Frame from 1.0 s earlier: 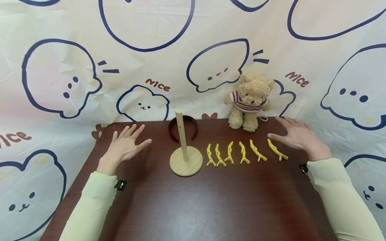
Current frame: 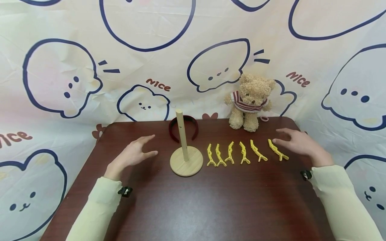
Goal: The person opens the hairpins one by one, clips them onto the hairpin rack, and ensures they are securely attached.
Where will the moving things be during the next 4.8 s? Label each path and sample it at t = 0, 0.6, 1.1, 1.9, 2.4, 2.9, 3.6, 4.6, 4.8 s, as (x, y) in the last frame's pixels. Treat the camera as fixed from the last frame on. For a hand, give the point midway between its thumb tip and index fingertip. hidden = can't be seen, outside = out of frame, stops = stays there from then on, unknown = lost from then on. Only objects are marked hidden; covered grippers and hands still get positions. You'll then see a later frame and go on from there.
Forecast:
yellow hair clip: (276, 150) (276, 150) (276, 150) (276, 150) (277, 150) (277, 151) (275, 149) (256, 145) (250, 146)
left hand: (152, 144) (161, 151) (164, 156) (172, 161) stops
right hand: (270, 135) (271, 144) (274, 151) (277, 156) (277, 159) (278, 161) (278, 156) (261, 150) (257, 150)

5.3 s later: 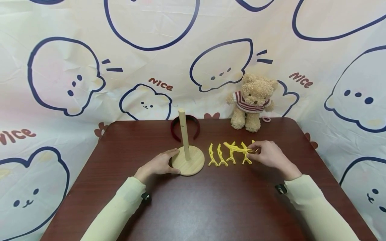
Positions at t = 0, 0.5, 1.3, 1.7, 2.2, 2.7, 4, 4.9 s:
yellow hair clip: (237, 149) (225, 151) (212, 156) (203, 157) (195, 158) (190, 157) (191, 153) (191, 153)
right hand: (244, 153) (233, 155) (219, 158) (211, 158) (203, 157) (198, 157) stops

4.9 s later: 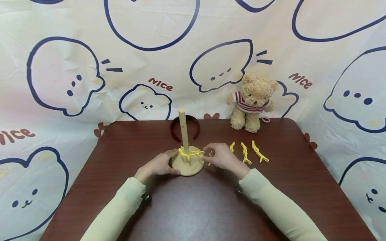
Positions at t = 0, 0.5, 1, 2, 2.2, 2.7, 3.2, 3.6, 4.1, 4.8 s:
right hand: (198, 155) (208, 153) (220, 151) (244, 149) (249, 151) (257, 154) (258, 160) (260, 162) (261, 160) (260, 153)

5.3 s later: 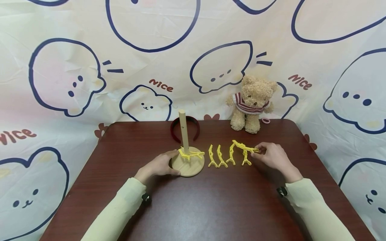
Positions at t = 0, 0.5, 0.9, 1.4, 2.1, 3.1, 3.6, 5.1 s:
yellow hair clip: (244, 147) (233, 147) (227, 147) (217, 148) (205, 150) (189, 151) stops
right hand: (250, 152) (239, 151) (233, 152) (225, 151) (211, 152) (198, 151) (197, 151) (203, 150)

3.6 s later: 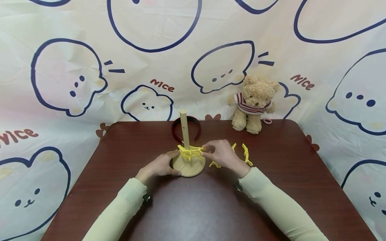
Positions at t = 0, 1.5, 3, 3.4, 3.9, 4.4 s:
right hand: (198, 152) (204, 150) (243, 158) (243, 162) (244, 163) (246, 164)

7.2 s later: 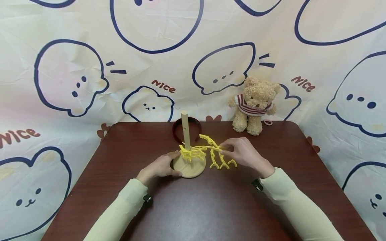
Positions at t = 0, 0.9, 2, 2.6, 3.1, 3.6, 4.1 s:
yellow hair clip: (210, 144) (197, 144) (191, 143) stops
right hand: (216, 150) (201, 149) (197, 149) (197, 148) (197, 149) (201, 149) (211, 150)

